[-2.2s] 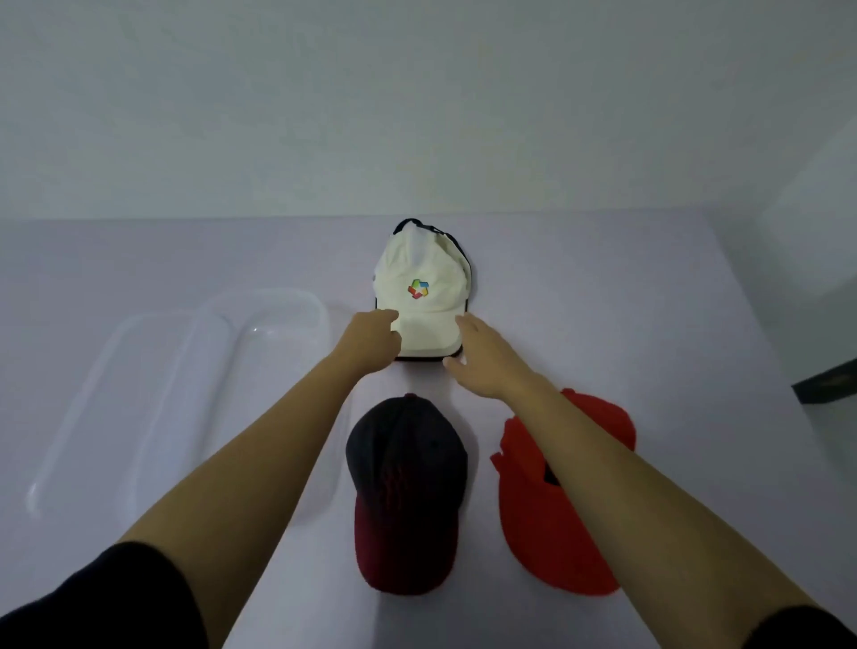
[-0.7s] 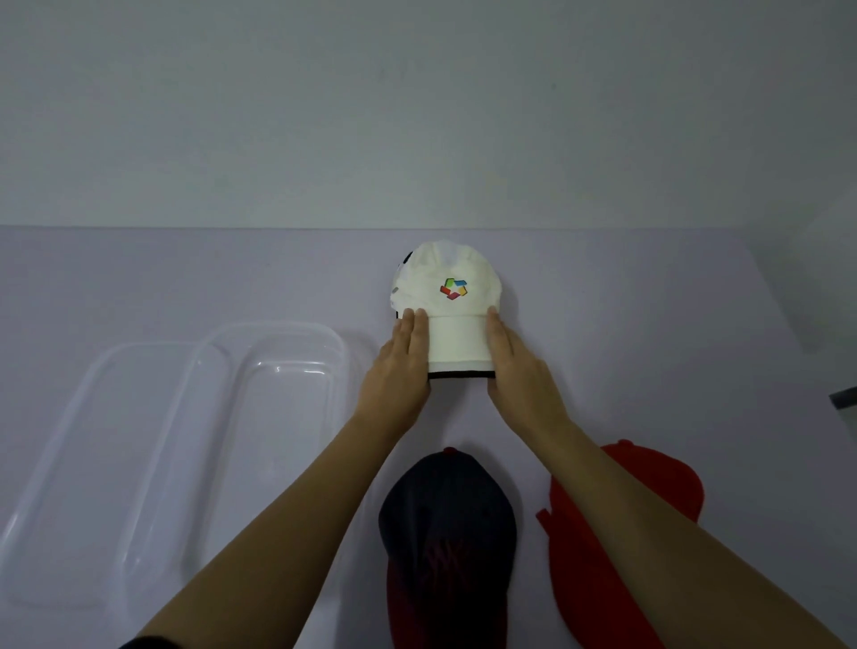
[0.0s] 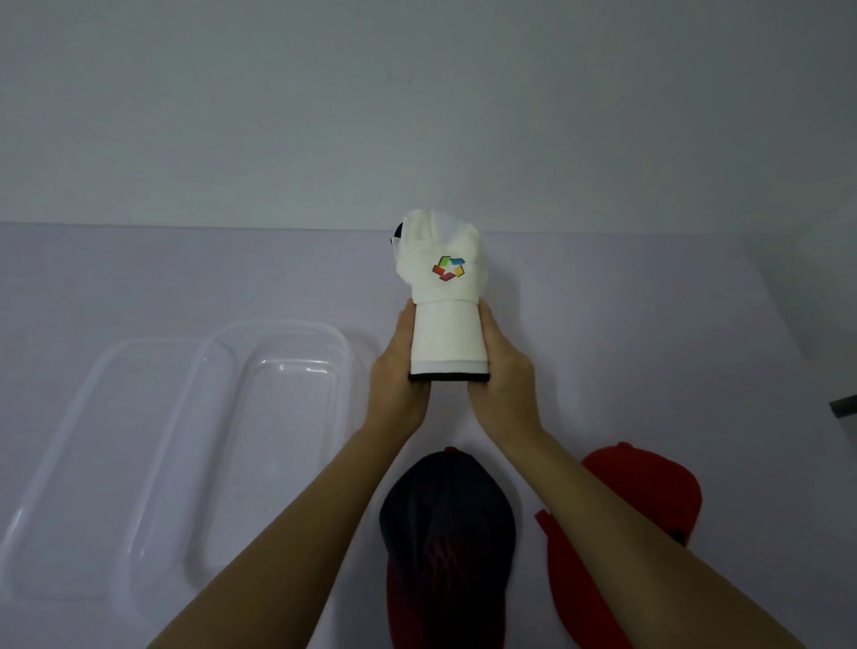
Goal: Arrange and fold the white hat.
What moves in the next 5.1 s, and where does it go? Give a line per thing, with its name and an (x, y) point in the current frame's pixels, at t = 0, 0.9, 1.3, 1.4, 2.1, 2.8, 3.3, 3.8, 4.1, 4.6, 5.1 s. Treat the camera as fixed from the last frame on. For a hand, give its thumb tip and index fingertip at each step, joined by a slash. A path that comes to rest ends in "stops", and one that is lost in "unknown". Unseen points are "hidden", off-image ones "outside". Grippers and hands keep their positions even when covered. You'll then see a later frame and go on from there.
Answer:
white cap with colorful logo: (447, 288) (425, 333) (442, 342) (441, 345) (441, 346) (447, 348) (448, 363) (449, 363) (451, 372) stops
left hand: (424, 351)/(407, 302) (421, 231)/(413, 276) (419, 229)/(410, 251) (426, 237)/(425, 262) (423, 240)/(418, 229) (416, 360)/(420, 358) (411, 372)/(402, 380) (422, 331)/(421, 313) (416, 326)/(415, 323) (424, 317)/(419, 335) (412, 309)/(406, 300)
right hand: (457, 352)/(480, 299) (470, 382)/(481, 312) (491, 322)/(471, 301) (480, 328)/(474, 311) (500, 316)/(477, 319) (463, 380)/(475, 356) (464, 390)/(495, 375) (466, 331)/(474, 303) (472, 330)/(480, 334) (470, 323)/(475, 335) (478, 323)/(492, 311)

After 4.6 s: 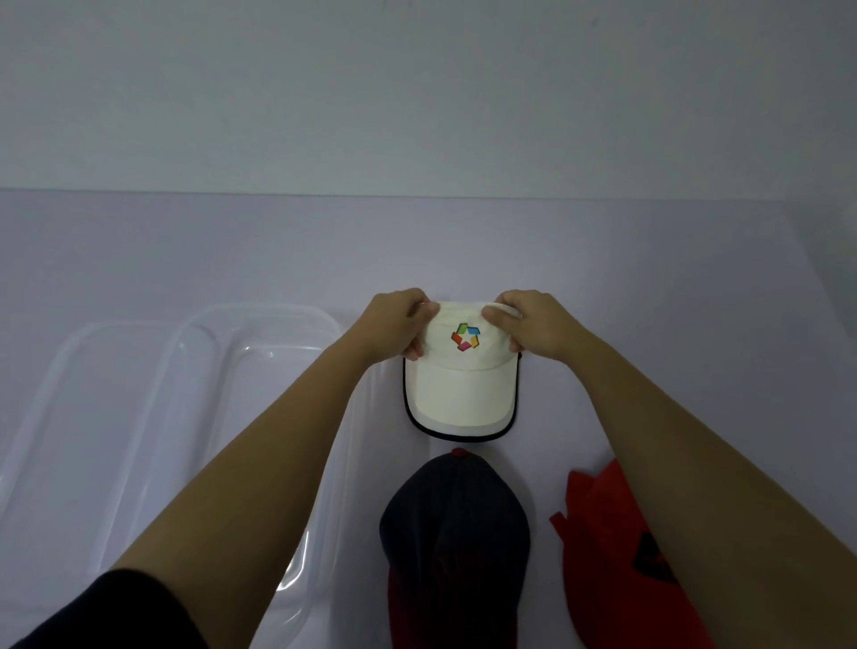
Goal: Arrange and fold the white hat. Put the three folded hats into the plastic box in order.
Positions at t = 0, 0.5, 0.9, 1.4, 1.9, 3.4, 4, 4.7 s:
navy cap with maroon brim: (454, 551) (454, 551) (454, 551) (454, 551) (454, 567) (235, 493) (259, 487) (234, 470)
left hand: (432, 301)/(427, 320) (419, 292)/(411, 280) (445, 334)/(410, 313) (415, 455)/(386, 430) (448, 542)/(424, 512) (128, 451)/(171, 446) (197, 441)/(204, 401) (336, 417)/(337, 361)
right hand: (485, 307)/(489, 320) (495, 308)/(509, 292) (470, 336)/(514, 311) (507, 465)/(521, 427) (468, 564)/(482, 511) (252, 464)/(265, 433) (244, 455)/(284, 402) (424, 441)/(462, 376)

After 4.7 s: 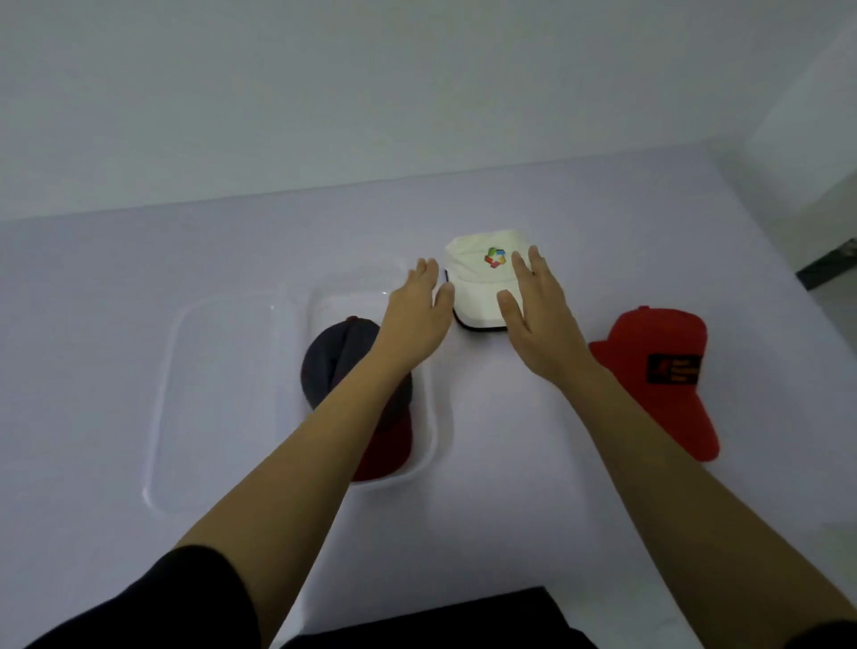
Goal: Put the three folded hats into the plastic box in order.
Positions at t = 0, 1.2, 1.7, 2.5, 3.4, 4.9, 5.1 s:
navy cap with maroon brim: (351, 381) (351, 381) (351, 381) (371, 399) (366, 400) (378, 402) (379, 401)
red cap with black patch: (660, 372) (656, 393) (576, 337) (277, 229) (367, 317) (353, 319) (351, 318)
left hand: (463, 285)/(447, 261) (667, 338)/(642, 343) (581, 277)/(577, 272) (225, 177)/(242, 172) (348, 323)/(352, 310) (339, 347)/(337, 315) (337, 331)/(318, 295)
right hand: (518, 297)/(532, 259) (709, 382)/(695, 348) (627, 336)/(621, 294) (360, 401)/(391, 316) (355, 405)/(377, 310) (383, 397)/(390, 312) (393, 388)/(394, 306)

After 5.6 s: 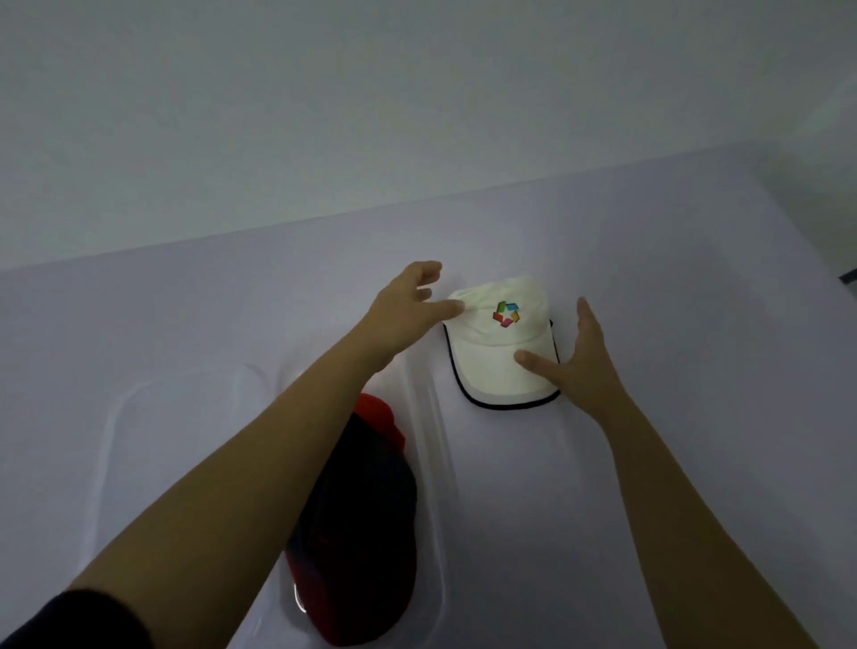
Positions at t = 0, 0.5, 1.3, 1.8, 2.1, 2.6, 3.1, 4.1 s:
white cap with colorful logo: (502, 340) (520, 348) (406, 327) (190, 301) (246, 315) (330, 386) (318, 373) (306, 367)
navy cap with maroon brim: (359, 522) (359, 522) (359, 522) (359, 522) (350, 523) (328, 545) stops
red cap with black patch: (378, 415) (378, 415) (378, 415) (378, 415) (285, 436) (280, 459) (285, 431) (285, 431)
left hand: (467, 309)/(442, 268) (505, 327)/(489, 320) (363, 300)/(380, 279) (131, 292)/(184, 251) (217, 318)/(205, 281) (306, 410)/(307, 386) (276, 379)/(282, 368) (254, 416)/(258, 395)
right hand: (516, 358)/(575, 302) (522, 354)/(560, 308) (469, 277)/(447, 249) (323, 440)/(359, 361) (323, 524)/(338, 419) (312, 565)/(310, 410) (357, 368)/(356, 338) (347, 413)/(363, 388)

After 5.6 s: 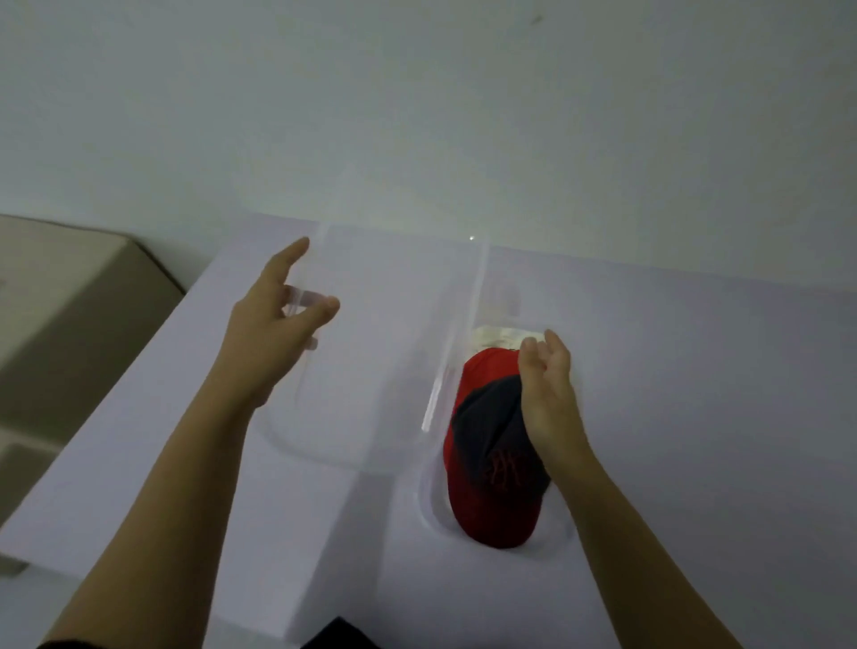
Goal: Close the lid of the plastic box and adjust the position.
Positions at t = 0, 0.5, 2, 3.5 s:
clear plastic lid: (378, 328) (520, 427) (516, 430) (592, 268)
clear plastic box: (502, 439) (502, 439) (504, 442) (564, 306)
left hand: (343, 295)/(316, 233) (462, 391)/(444, 369) (447, 409)/(412, 379) (532, 265)/(502, 247)
right hand: (530, 339)/(546, 326) (578, 419)/(596, 397) (588, 436)/(622, 422) (613, 275)/(640, 261)

